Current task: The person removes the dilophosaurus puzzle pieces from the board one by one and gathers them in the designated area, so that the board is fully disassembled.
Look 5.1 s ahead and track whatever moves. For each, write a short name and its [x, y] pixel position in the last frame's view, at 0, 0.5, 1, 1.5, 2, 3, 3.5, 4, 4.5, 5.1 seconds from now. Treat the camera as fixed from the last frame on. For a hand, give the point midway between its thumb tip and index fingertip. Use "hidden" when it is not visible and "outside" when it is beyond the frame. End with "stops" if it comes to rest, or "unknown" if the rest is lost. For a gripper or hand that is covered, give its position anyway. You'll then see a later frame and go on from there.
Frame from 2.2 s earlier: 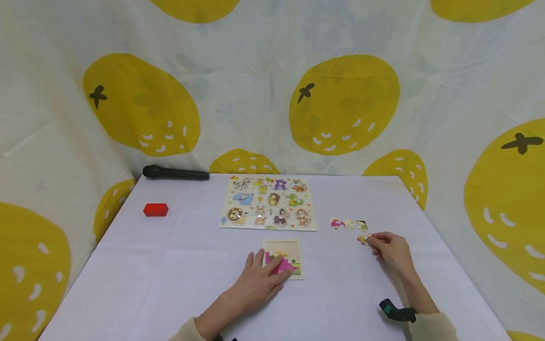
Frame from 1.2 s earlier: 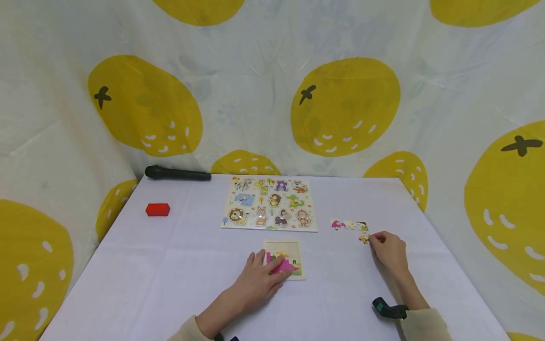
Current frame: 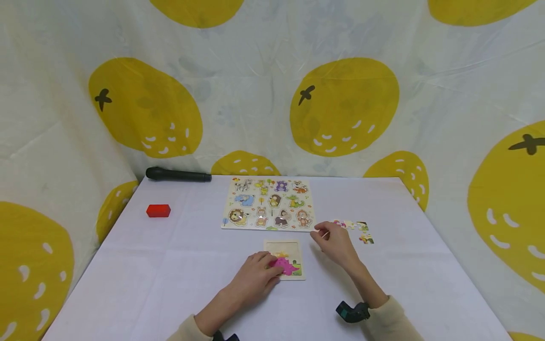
pink and yellow jigsaw piece: [283, 258] [283, 258] [282, 257] [282, 257] [286, 254] [323, 232] [346, 235] [351, 237] stops
right hand: [319, 233] [301, 251] [291, 258] [291, 257] [294, 250] [332, 232] [356, 235] [362, 237] [358, 241] [359, 242]

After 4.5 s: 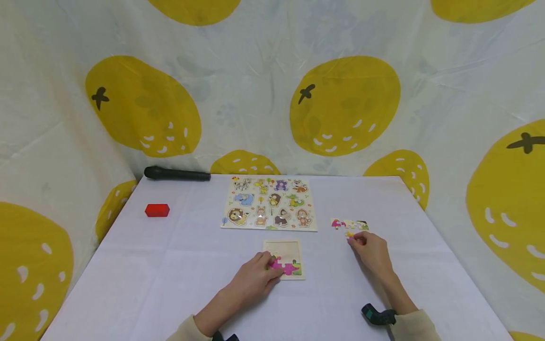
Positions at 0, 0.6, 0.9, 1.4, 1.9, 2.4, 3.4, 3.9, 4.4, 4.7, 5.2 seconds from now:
pink and dark green jigsaw piece: hidden [272, 258] [272, 258] [272, 258] [272, 258] [272, 258] [270, 257] [271, 257] [271, 256] [276, 253] [291, 243]
right hand: [358, 241] [358, 241] [359, 241] [356, 237] [327, 231] [299, 241] [280, 258] [280, 257] [281, 255] [286, 250] [302, 241]

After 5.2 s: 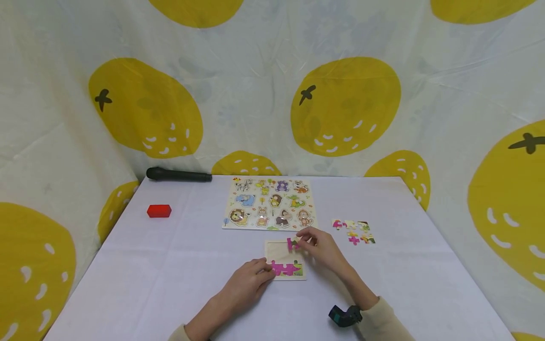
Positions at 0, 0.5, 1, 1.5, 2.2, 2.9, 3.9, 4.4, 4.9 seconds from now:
pink and dark green jigsaw piece: [292, 243] [312, 241] [331, 237] [338, 237] stops
right hand: [303, 242] [323, 239] [344, 235] [351, 236] [350, 240] [348, 236] [314, 251] [302, 265] [303, 273]

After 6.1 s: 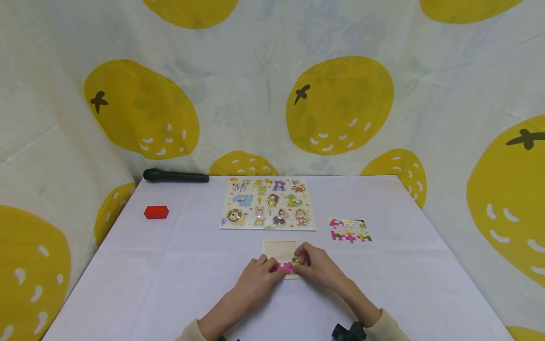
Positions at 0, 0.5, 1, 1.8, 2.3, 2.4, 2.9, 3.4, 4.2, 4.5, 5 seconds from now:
green corner jigsaw piece with pink tab: [295, 265] [295, 266] [301, 259] [329, 252] [350, 249] [353, 249] [367, 249] [370, 250] stops
right hand: [299, 265] [298, 265] [307, 260] [336, 252] [359, 249] [363, 249] [377, 249] [382, 252] [377, 245] [362, 238] [327, 240]

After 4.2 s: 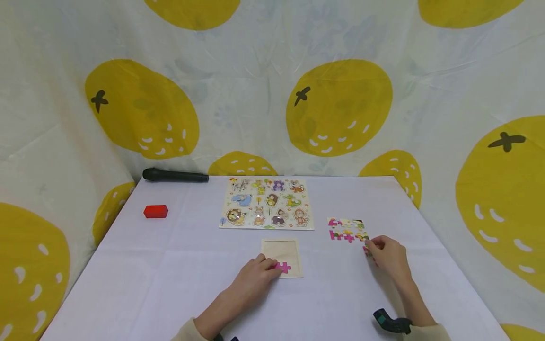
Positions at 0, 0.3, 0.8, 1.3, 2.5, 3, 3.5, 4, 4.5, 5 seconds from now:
mostly pink jigsaw piece: [284, 267] [284, 267] [284, 267] [284, 267] [282, 266] [285, 262] [301, 253] [322, 249] [342, 245] [355, 249]
right hand: [375, 245] [361, 238] [326, 239] [298, 258] [290, 267] [295, 261] [312, 254] [334, 250] [356, 244] [369, 247]

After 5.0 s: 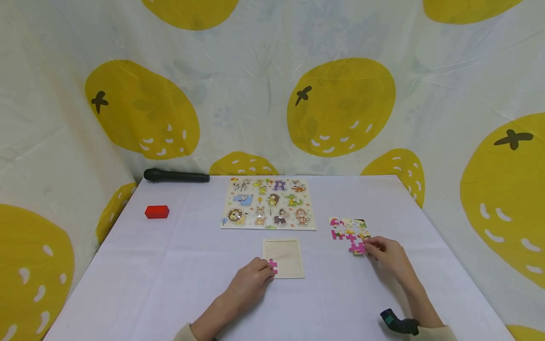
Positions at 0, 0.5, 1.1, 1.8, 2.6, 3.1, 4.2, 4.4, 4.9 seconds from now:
right hand: [371, 246] [369, 250] [365, 255] [358, 245] [313, 241] [287, 258] [278, 267] [278, 266] [277, 263]

